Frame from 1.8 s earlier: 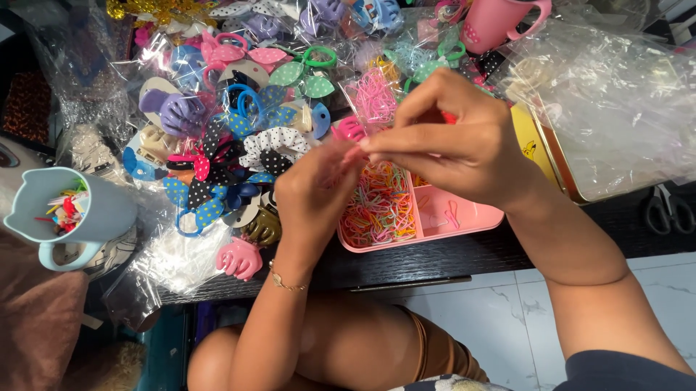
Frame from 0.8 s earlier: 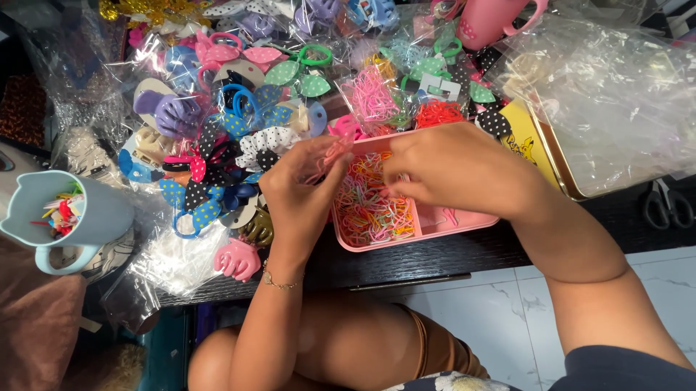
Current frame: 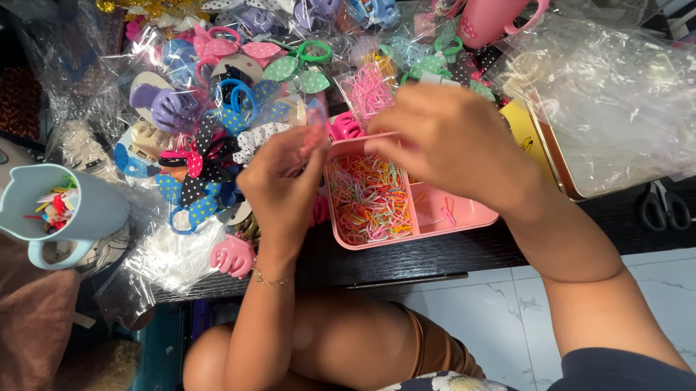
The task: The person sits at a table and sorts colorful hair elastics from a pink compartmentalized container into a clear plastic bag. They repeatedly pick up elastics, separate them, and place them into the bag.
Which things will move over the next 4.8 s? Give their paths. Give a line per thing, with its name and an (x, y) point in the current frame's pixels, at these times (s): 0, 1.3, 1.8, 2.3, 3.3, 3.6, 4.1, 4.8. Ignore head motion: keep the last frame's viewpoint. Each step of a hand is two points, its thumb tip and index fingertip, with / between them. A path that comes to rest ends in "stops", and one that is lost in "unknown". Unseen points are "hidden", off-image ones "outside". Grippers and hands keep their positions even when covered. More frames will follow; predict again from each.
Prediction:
small clear plastic bag of pink elastics: (308, 141) (312, 143) (313, 143) (312, 144) (310, 143) (311, 143) (314, 149) (330, 152)
small pink hair elastic: hidden hidden hidden hidden (339, 166) (343, 174) (351, 124) (338, 136)
left hand: (325, 143)/(315, 134) (324, 143)/(314, 132) (324, 145)/(315, 133) (326, 143)/(315, 132) (323, 140)/(312, 131) (324, 140)/(313, 132) (325, 145)/(318, 138) (325, 162)/(324, 140)
right hand: (364, 142)/(371, 129) (371, 189)/(363, 179) (391, 187)/(386, 179) (368, 175)/(359, 176) (348, 167)/(342, 171) (350, 167)/(348, 173) (365, 126)/(355, 128) (349, 128)/(344, 126)

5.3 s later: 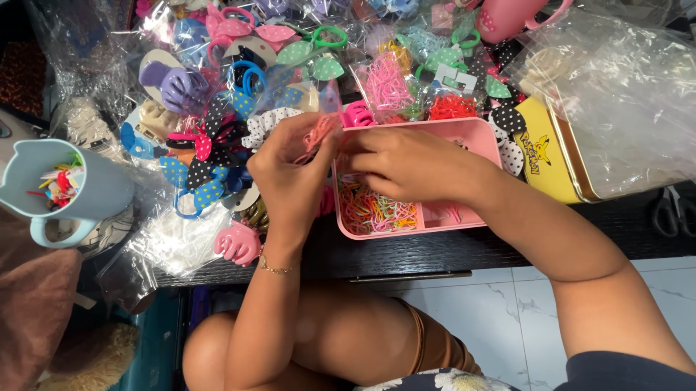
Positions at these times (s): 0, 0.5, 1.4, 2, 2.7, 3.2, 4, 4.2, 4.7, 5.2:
small clear plastic bag of pink elastics: (319, 135) (319, 134) (322, 135) (322, 134) (323, 134) (323, 135) (325, 136) (326, 137) (339, 141) (352, 143)
small pink hair elastic: hidden hidden hidden hidden hidden hidden hidden hidden (380, 166) (376, 127)
left hand: (333, 128)/(323, 115) (335, 127)/(325, 115) (338, 129)/(327, 118) (337, 129)/(327, 119) (339, 129)/(328, 118) (339, 129)/(328, 116) (339, 128)/(330, 116) (342, 130)/(333, 118) (356, 139)/(348, 124) (356, 147)/(348, 131)
right hand: (363, 175)/(353, 170) (360, 162)/(353, 167) (359, 158)/(351, 154) (366, 156)/(356, 157) (370, 172)/(371, 174) (375, 185)/(367, 183) (396, 185)/(387, 180) (395, 181)/(388, 178) (393, 163)/(386, 166) (402, 118)/(391, 119)

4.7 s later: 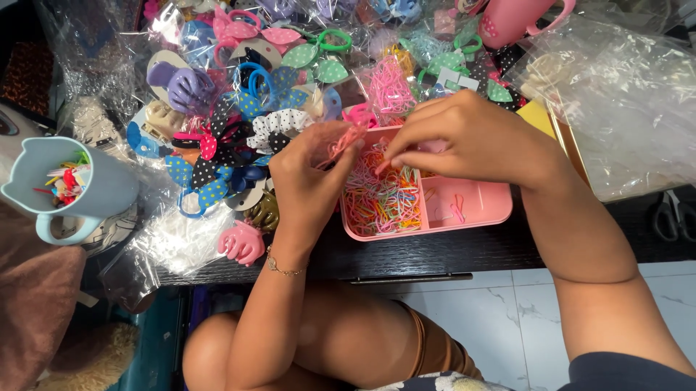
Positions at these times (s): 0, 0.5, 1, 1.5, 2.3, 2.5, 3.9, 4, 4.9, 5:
small pink hair elastic: (382, 167) (379, 129) hidden hidden hidden hidden hidden hidden hidden hidden
left hand: (359, 141)/(351, 126) (358, 148)/(351, 133) (368, 151)/(359, 136) (353, 140)/(345, 127) (358, 147)/(355, 135) (357, 146)/(343, 150) (355, 138)/(343, 126) stops
right hand: (394, 164)/(388, 167) (404, 120)/(393, 121) (403, 123)/(369, 133) (409, 185)/(393, 181) (415, 146)/(402, 142) (414, 137)/(402, 134) (379, 185)/(375, 176) (383, 202)/(373, 196) (384, 197)/(391, 195) (389, 196)/(392, 189)

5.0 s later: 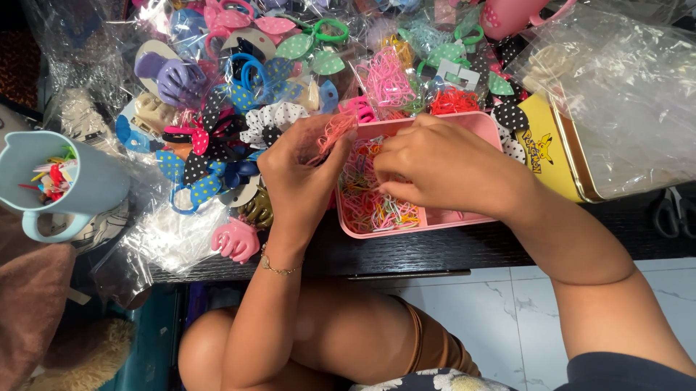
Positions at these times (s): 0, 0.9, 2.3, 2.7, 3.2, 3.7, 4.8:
right hand: (385, 191)/(389, 183) (399, 171)/(391, 167) (394, 125)/(400, 122) (393, 183)/(393, 184) (390, 181)/(390, 173) (385, 179)/(392, 182) (385, 167)/(369, 168)

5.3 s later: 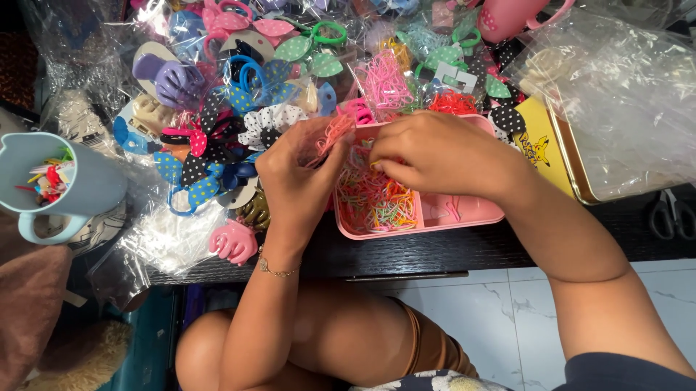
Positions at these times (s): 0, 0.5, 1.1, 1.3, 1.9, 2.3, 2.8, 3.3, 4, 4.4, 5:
right hand: (382, 168)/(379, 170) (396, 158)/(388, 154) (380, 165)/(366, 167) (381, 161)/(364, 159) (387, 170)/(386, 164) (391, 160)/(383, 159) (368, 187)/(363, 183) (369, 164)/(354, 156) (386, 190)/(376, 189) (391, 174)/(382, 168) (394, 184)/(389, 178)

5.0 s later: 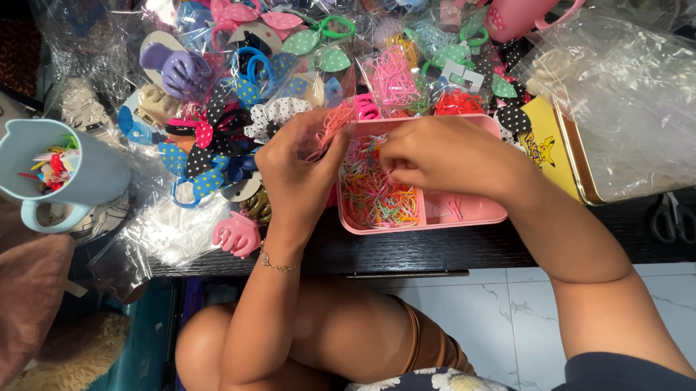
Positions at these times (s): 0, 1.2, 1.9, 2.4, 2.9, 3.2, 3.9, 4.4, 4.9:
small clear plastic bag of pink elastics: (334, 124) (335, 125) (342, 131) (362, 142) (338, 124) stops
small pink hair elastic: hidden hidden (393, 154) (387, 129) hidden hidden hidden hidden hidden
left hand: (345, 125)/(336, 116) (346, 126)/(339, 116) (354, 131)/(347, 120) (353, 146)/(360, 130) (351, 129)/(342, 118) stops
right hand: (398, 181)/(393, 175) (392, 183)/(388, 181) (403, 153)/(395, 153) (382, 120)/(405, 114) (389, 143)/(386, 141) (389, 185)/(384, 173) (383, 188)/(377, 183) (385, 176)/(380, 171) (398, 164)/(400, 165)

